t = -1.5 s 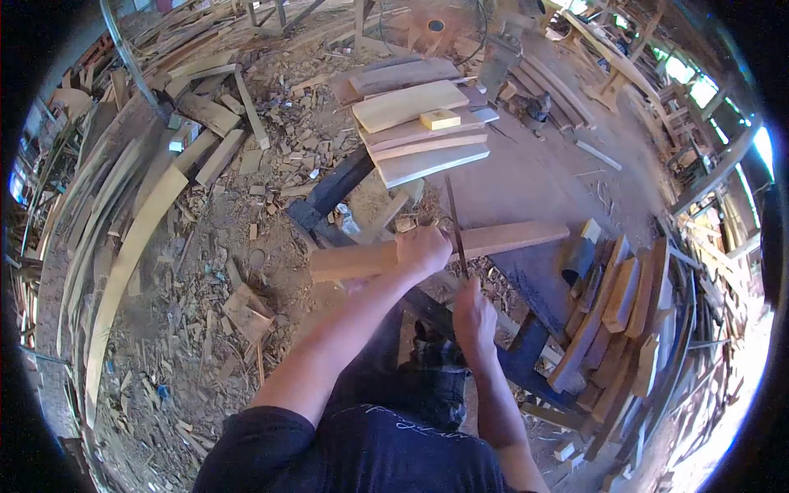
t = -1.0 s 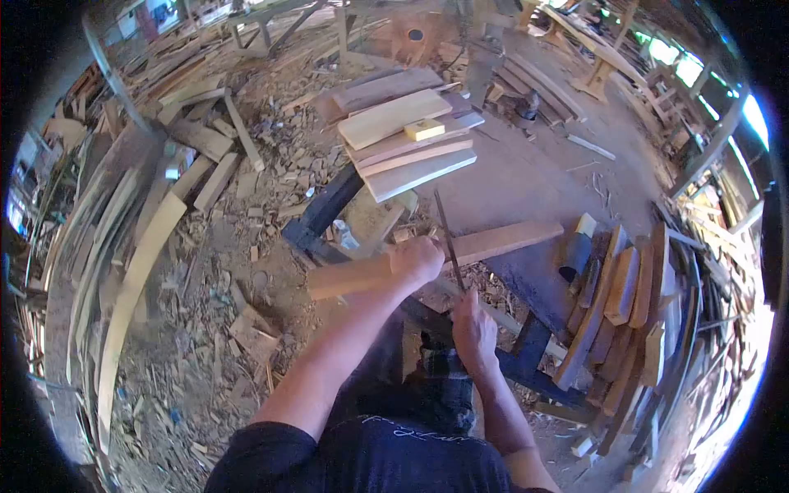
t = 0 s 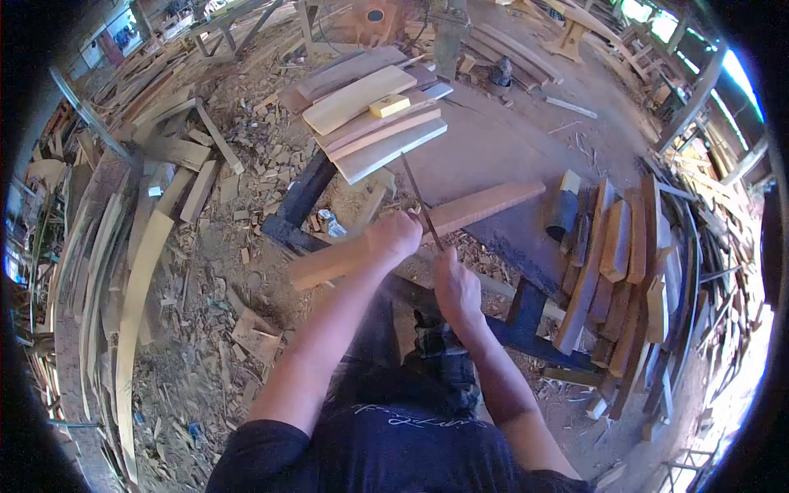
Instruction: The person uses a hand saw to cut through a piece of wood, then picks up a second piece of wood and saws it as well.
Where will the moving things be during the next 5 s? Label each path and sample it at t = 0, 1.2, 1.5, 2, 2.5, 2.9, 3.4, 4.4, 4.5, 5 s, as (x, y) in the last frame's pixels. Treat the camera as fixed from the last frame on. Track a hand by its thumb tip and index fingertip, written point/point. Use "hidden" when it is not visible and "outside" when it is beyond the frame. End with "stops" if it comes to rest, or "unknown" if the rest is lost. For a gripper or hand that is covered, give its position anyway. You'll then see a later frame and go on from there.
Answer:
long thin metal file-like saw blade: (422, 202) (426, 208) (423, 205) (428, 214) (431, 227) (429, 223) (423, 205) (426, 212) (422, 203) (426, 218)
right hand: (442, 267)/(448, 264) (445, 275)/(453, 273) (442, 268)/(451, 269) (444, 277)/(454, 274) (450, 290)/(460, 286) (452, 286)/(460, 284) (441, 267)/(452, 268) (446, 279)/(455, 273) (442, 267)/(450, 262) (444, 281)/(454, 278)

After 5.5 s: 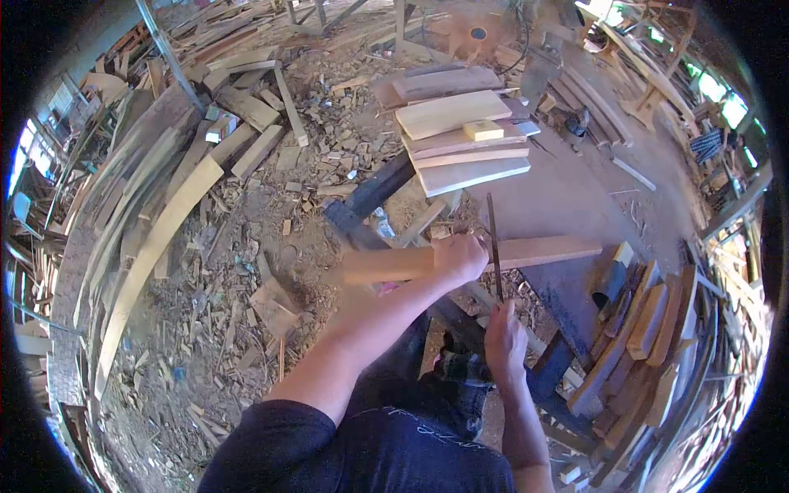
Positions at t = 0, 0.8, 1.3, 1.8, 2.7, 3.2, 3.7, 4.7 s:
right hand: (496, 313)/(504, 310) (497, 315)/(506, 315) (495, 297)/(504, 295) (495, 312)/(502, 313) (495, 315)/(502, 314) (490, 319)/(500, 319) (492, 305)/(499, 308) (491, 315)/(499, 318)

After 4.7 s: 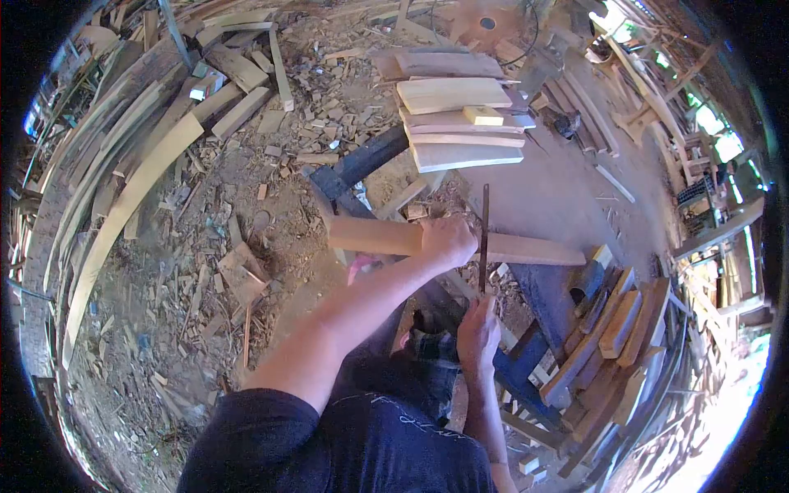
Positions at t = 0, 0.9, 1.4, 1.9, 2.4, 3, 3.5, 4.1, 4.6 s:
right hand: (475, 298)/(482, 301) (476, 285)/(482, 288) (474, 281)/(481, 286) (476, 310)/(482, 317) (481, 295)/(486, 297) (477, 308)/(485, 309) (477, 297)/(484, 293) (479, 310)/(485, 313) (480, 301)/(484, 300)

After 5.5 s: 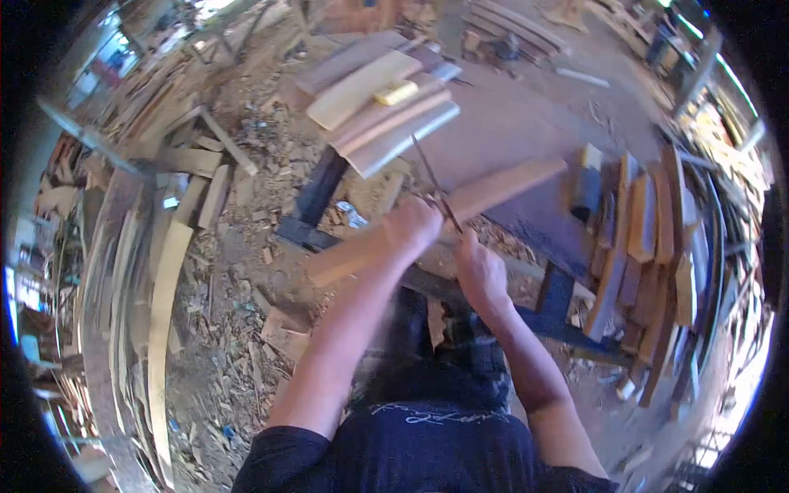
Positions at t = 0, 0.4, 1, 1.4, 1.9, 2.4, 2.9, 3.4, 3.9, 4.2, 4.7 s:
long thin metal file-like saw blade: (436, 185) (437, 190) (440, 197) (444, 204) (436, 185) (442, 207) (441, 201) (431, 185) (440, 205) (433, 188) (446, 207)
right hand: (462, 251)/(468, 248) (465, 256)/(473, 256) (464, 261)/(474, 259) (468, 268)/(477, 268) (461, 247)/(470, 248) (466, 270)/(478, 267) (465, 264)/(475, 263) (458, 245)/(467, 246) (465, 267)/(477, 264) (459, 251)/(471, 248) (471, 273)/(481, 268)

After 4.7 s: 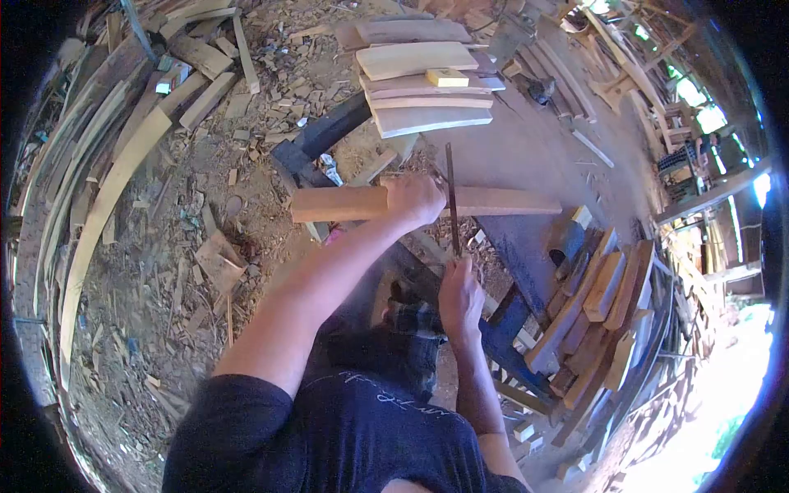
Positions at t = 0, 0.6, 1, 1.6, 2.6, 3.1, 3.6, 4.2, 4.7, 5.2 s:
long thin metal file-like saw blade: (452, 198) (450, 174) (450, 174) (451, 191) (449, 183) (450, 187) (448, 169) stops
left hand: (435, 184)/(422, 190) (434, 188)/(426, 193) (433, 184)/(422, 193) (438, 183)/(426, 196) (434, 190)/(424, 191) (440, 183)/(424, 193) (431, 197)/(425, 193) (435, 187)/(427, 184) (441, 183)/(453, 149) unknown
right hand: (451, 267)/(460, 266) (451, 241)/(459, 243) (449, 243)/(458, 244) (451, 255)/(459, 257) (449, 247)/(459, 251) (450, 252)/(460, 254) (451, 238)/(457, 240) stops

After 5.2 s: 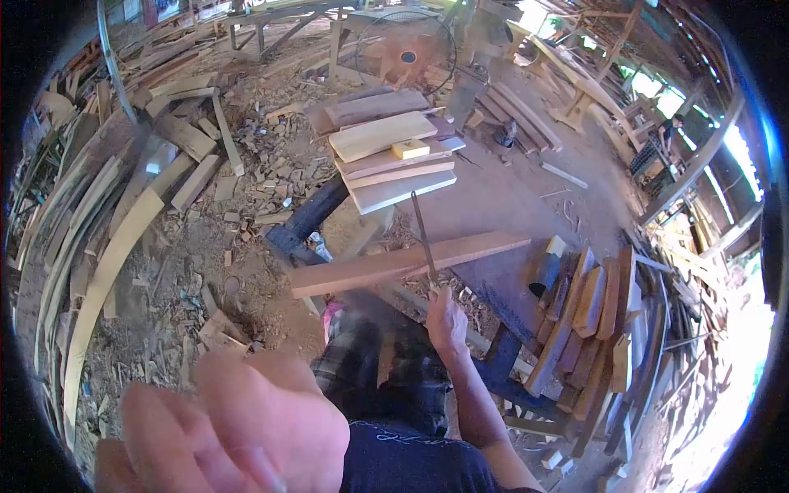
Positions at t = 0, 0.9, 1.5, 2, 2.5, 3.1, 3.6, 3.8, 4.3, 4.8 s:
long thin metal file-like saw blade: (424, 237) (423, 236) (423, 237) (424, 237) (423, 237) (423, 238) (424, 233) (428, 242) (435, 268) (429, 247)
right hand: (432, 296)/(442, 298) (430, 295)/(441, 298) (430, 298)/(441, 294) (431, 297)/(440, 298) (431, 297)/(441, 300) (431, 296)/(441, 297) (433, 296)/(441, 297) (437, 300)/(443, 298) (445, 325)/(450, 324) (440, 306)/(445, 304)

